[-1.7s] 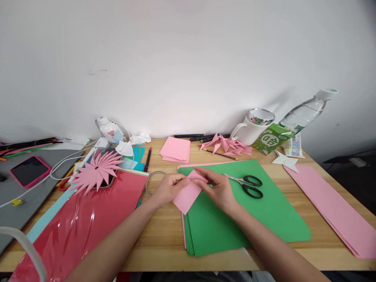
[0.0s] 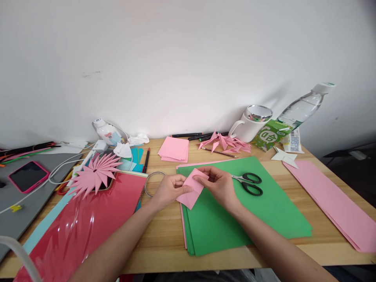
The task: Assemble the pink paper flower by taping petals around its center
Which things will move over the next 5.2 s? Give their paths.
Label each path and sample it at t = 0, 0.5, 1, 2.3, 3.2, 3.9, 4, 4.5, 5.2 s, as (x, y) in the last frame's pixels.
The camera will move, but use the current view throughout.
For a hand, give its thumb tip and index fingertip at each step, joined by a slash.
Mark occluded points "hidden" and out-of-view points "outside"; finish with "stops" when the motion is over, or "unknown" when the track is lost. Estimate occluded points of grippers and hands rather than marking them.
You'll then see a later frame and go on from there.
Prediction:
small folded pink paper square: (192, 189) (191, 192) (191, 192) (192, 207) (196, 192) (199, 185) (197, 183) (193, 185) (187, 175)
left hand: (196, 191)/(191, 188) (194, 191)/(191, 188) (195, 190)/(188, 191) (197, 208)/(176, 196) (189, 186)/(184, 197) (186, 183)/(185, 190) (184, 177)/(184, 185) (192, 182)/(189, 190) (182, 171)/(184, 172)
right hand: (195, 177)/(196, 173) (195, 177)/(195, 174) (194, 179)/(194, 175) (193, 181)/(187, 181) (197, 180)/(195, 178) (201, 175)/(201, 173) (202, 172)/(202, 170) (195, 177)/(195, 181) (196, 184)/(193, 164)

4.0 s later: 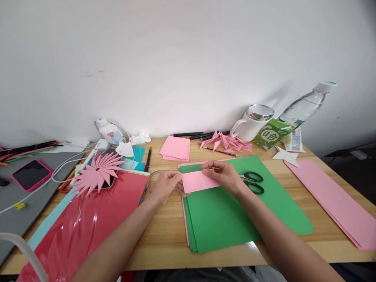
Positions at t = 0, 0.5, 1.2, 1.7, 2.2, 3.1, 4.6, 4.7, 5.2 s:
small folded pink paper square: (199, 181) (195, 183) (189, 174) (190, 175) (199, 160) (190, 173) (201, 163) stops
left hand: (186, 175)/(186, 183) (194, 180)/(191, 188) (184, 169)/(186, 170) (181, 165)/(187, 163) (161, 154)/(170, 156) (178, 165)/(183, 158) (134, 161)/(135, 159) (130, 160)/(130, 158) (110, 156)/(110, 155)
right hand: (204, 171)/(203, 169) (197, 175)/(197, 179) (198, 182)/(196, 163) (194, 186)/(190, 168) (205, 164)/(198, 164) (197, 182)/(193, 167) (200, 167)/(204, 174) stops

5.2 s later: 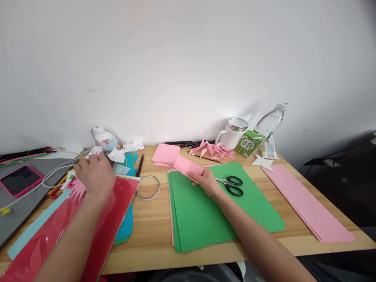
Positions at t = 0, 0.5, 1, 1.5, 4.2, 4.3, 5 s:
small folded pink paper square: (189, 168) (216, 158) (209, 157) (200, 157) hidden hidden (186, 185)
pink paper flower with pointed petals: (86, 174) (169, 162) (176, 171) (177, 173) (186, 191) (177, 183) (105, 169)
left hand: (105, 161)/(105, 160) (146, 147)/(143, 149) (172, 172)/(170, 167) (173, 172)/(171, 167) (185, 181)/(183, 181) (171, 174)/(170, 174) (112, 161)/(108, 162)
right hand: (187, 173)/(190, 176) (206, 163)/(206, 169) (203, 164)/(202, 168) (200, 164)/(198, 161) (190, 172)/(192, 173) (198, 161)/(192, 162) (192, 186)/(190, 178)

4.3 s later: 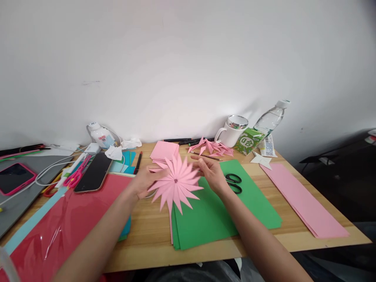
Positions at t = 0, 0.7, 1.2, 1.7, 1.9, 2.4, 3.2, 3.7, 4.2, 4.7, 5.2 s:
small folded pink paper square: hidden (184, 183) (184, 181) (178, 175) (178, 175) (180, 177) (180, 176) (179, 180) (181, 182) (182, 181) (184, 188)
pink paper flower with pointed petals: (176, 181) (102, 167) stops
left hand: (170, 172)/(168, 172) (109, 158)/(104, 159) (183, 179)/(181, 182) (176, 167)/(180, 167) (171, 163)/(180, 167) (179, 171)/(180, 174) (178, 171)/(179, 171) (178, 172)/(177, 177) (180, 175)/(176, 181) (180, 174)/(179, 178) (179, 176)/(181, 172)
right hand: (197, 159)/(191, 159) (191, 184)/(188, 176) (186, 180)/(188, 179) (188, 182)/(182, 163) (187, 177)/(183, 165) (186, 173)/(182, 171) (188, 169)/(183, 169) (186, 174)/(182, 169) (186, 174)/(185, 172) (186, 174)/(184, 170) (187, 184)/(184, 179)

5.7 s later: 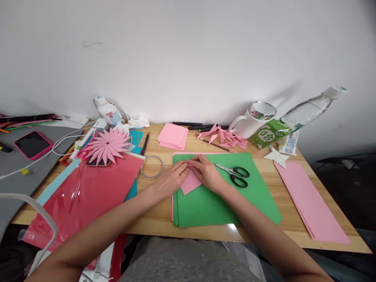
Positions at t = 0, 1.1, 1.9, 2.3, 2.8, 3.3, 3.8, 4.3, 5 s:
right hand: (193, 167)/(186, 161) (200, 181)/(189, 168) (200, 180)/(188, 166) (207, 179)/(199, 164) (206, 178)/(197, 164) (203, 178)/(194, 167) (195, 175)/(187, 164) (195, 170)/(189, 166) (205, 189)/(195, 176)

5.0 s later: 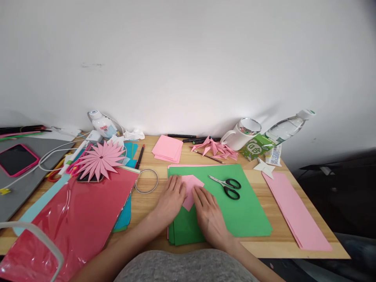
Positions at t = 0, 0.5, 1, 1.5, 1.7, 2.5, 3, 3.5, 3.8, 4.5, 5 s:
left hand: (182, 193)/(186, 185) (180, 196)/(184, 193) (182, 195)/(186, 193) (183, 193)/(187, 191) (182, 193)/(185, 192) (183, 195)/(189, 188) stops
right hand: (202, 204)/(192, 190) (198, 182)/(190, 172) (194, 177)/(189, 169) (199, 189)/(188, 181) stops

